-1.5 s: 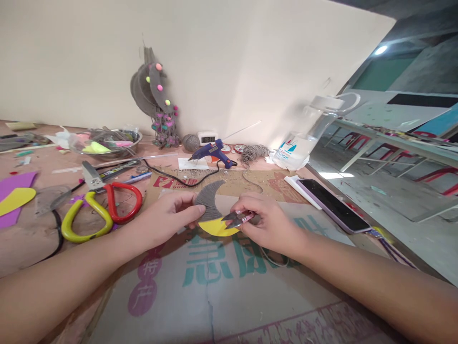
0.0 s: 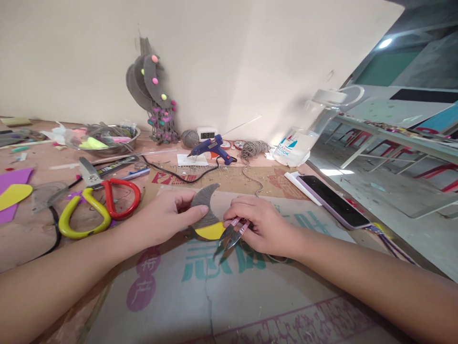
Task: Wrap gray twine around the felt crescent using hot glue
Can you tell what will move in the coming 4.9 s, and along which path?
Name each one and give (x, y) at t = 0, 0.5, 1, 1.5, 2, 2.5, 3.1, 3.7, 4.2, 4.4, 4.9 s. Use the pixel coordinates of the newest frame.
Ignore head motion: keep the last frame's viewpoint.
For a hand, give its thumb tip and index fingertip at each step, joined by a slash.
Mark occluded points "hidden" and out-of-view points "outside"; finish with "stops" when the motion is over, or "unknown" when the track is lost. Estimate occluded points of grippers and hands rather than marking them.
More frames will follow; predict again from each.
small pink thread snips: (231, 238) (234, 233) (228, 204) (226, 206) stops
left hand: (210, 208)/(212, 217) (206, 202)/(200, 216) (205, 200)/(197, 216) (204, 200)/(196, 215) (206, 202)/(202, 214) (206, 203)/(202, 214) (206, 202)/(199, 215) (207, 202)/(203, 214) stops
right hand: (237, 223)/(228, 226) (240, 221)/(230, 223) (233, 212)/(223, 197) stops

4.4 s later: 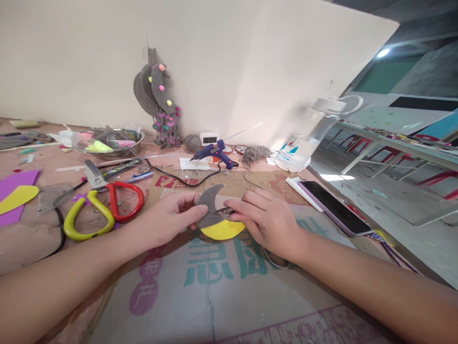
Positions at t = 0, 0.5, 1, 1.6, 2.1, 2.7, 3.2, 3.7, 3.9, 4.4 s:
yellow felt crescent partly wrapped in gray twine: (213, 219) (213, 219) (213, 219) (214, 217) (216, 202) (206, 197) (207, 190) (205, 184) stops
small pink thread snips: (228, 211) (227, 210) (228, 211) (230, 208) (236, 186) stops
gray twine strand: (275, 264) (275, 264) (275, 264) (275, 264) (275, 264) (226, 220) (242, 229) (237, 231) (262, 248) (262, 248)
left hand: (209, 206)/(204, 219) (210, 207)/(206, 219) (210, 206)/(207, 219) (210, 206)/(208, 219) (207, 200)/(202, 210) (203, 193)/(203, 177) (201, 188)/(195, 198) (197, 184)/(196, 195) (193, 179)/(192, 193) (194, 178)/(197, 187)
right hand: (234, 216)/(226, 204) (235, 215)/(226, 204) (234, 217)/(225, 204) (236, 212)/(227, 202) (243, 186)/(234, 177) (234, 221)/(225, 213) (216, 197)/(216, 204) (215, 192)/(214, 199) (209, 193)/(208, 202) (220, 160)/(220, 152)

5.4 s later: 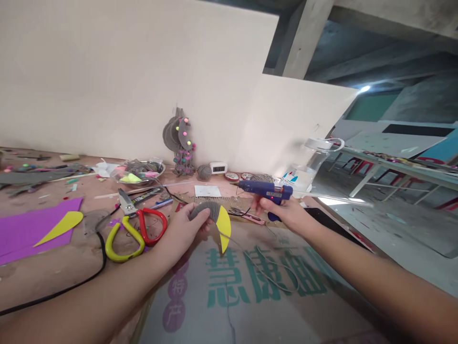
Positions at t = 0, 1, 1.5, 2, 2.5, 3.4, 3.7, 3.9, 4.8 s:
yellow felt crescent partly wrapped in gray twine: (218, 213) (219, 221) (220, 221) (220, 221) (221, 221) (222, 223) (221, 222) (222, 223) (224, 226)
blue hot glue gun: (266, 191) (258, 235) (258, 233) (259, 231) (259, 229) (260, 226) (260, 225) (261, 225) (235, 169)
left hand: (211, 208)/(209, 216) (211, 217)/(207, 225) (211, 218)/(206, 226) (211, 218)/(206, 227) (212, 218)/(208, 226) (214, 218)/(212, 225) (214, 218)/(212, 225) (214, 217)/(211, 225) (216, 219)/(215, 222)
right hand: (261, 200)/(255, 206) (248, 246)/(254, 241) (248, 242)/(248, 234) (250, 240)/(250, 233) (250, 237)/(250, 231) (253, 235)/(252, 232) (253, 233)/(251, 227) (253, 231)/(250, 227) (235, 176)/(235, 174)

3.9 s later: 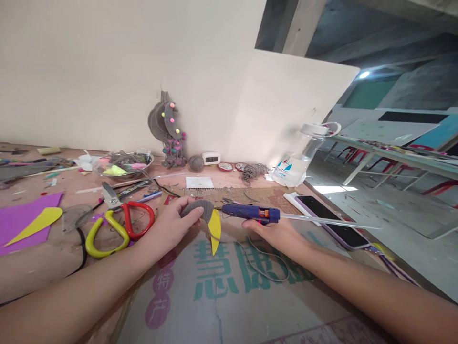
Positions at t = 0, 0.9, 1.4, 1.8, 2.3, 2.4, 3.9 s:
yellow felt crescent partly wrapped in gray twine: (210, 212) (212, 216) (210, 215) (207, 207) (207, 210) (208, 212) (214, 227)
blue hot glue gun: (251, 213) (224, 156) (214, 171) stops
gray twine strand: (263, 260) (263, 260) (263, 260) (232, 215) (218, 222) (225, 216) (238, 222)
left hand: (203, 207)/(200, 215) (204, 208)/(204, 211) (203, 206)/(203, 208) (199, 199)/(198, 205) (199, 204)/(198, 208) (200, 205)/(201, 208) (207, 214)/(209, 218)
right hand: (243, 220)/(242, 216) (225, 164)/(226, 162) (219, 175)/(221, 174) (232, 208)/(238, 211) (225, 226)/(213, 219) (228, 212)/(224, 213) (238, 201)/(228, 199)

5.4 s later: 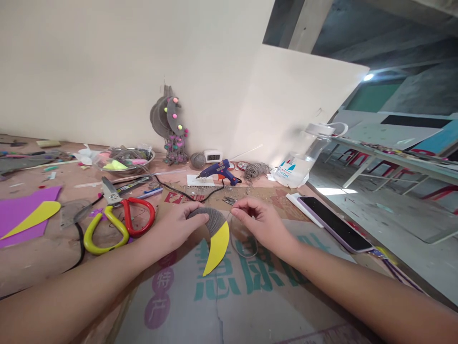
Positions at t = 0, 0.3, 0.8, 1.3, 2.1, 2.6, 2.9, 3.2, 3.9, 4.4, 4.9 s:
gray twine strand: (231, 214) (234, 213) (235, 218) (235, 237) (232, 219) (231, 220) (242, 216) (237, 214) (238, 231) (239, 239) (240, 247)
left hand: (209, 213)/(213, 214) (210, 213)/(215, 216) (209, 209)/(213, 212) (209, 214)/(214, 215) (209, 213)/(212, 216) (210, 214)/(214, 219) (209, 211)/(212, 214) (208, 211)/(212, 212) (208, 207)/(212, 209) (214, 213)/(212, 217) (216, 221)/(215, 222)
right hand: (234, 209)/(232, 213) (236, 206)/(229, 203) (232, 221)/(231, 200) (225, 225)/(221, 224) (229, 219)/(228, 214) (229, 217)/(229, 221) (243, 202)/(236, 195) (232, 218)/(227, 204) (228, 225)/(235, 226) (227, 225)/(231, 232) (226, 221)/(225, 226)

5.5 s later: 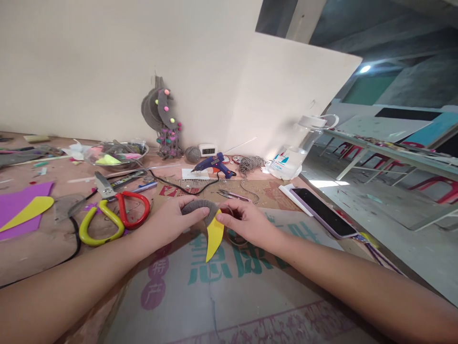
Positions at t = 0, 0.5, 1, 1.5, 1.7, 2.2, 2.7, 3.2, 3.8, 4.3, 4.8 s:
yellow felt crescent partly wrapped in gray twine: (213, 217) (215, 219) (213, 213) (211, 207) (211, 207) (211, 209) (211, 209) stops
blue hot glue gun: (213, 163) (213, 163) (213, 163) (213, 163) (213, 163) (211, 162) (228, 155) (260, 193) (254, 204) stops
left hand: (209, 208)/(209, 210) (211, 214)/(211, 221) (208, 206)/(209, 207) (204, 201)/(205, 205) (204, 202)/(205, 203) (206, 203)/(206, 204) (205, 203)/(207, 204) (204, 203)/(206, 202) stops
right hand: (217, 214)/(218, 219) (218, 215)/(218, 224) (222, 210)/(222, 211) (223, 226)/(229, 222) (242, 185)/(241, 188) (218, 167)/(218, 159) (227, 165)/(230, 165) (250, 203)/(249, 202) (243, 211)/(249, 210) (242, 214)/(249, 213) (243, 214)/(249, 215)

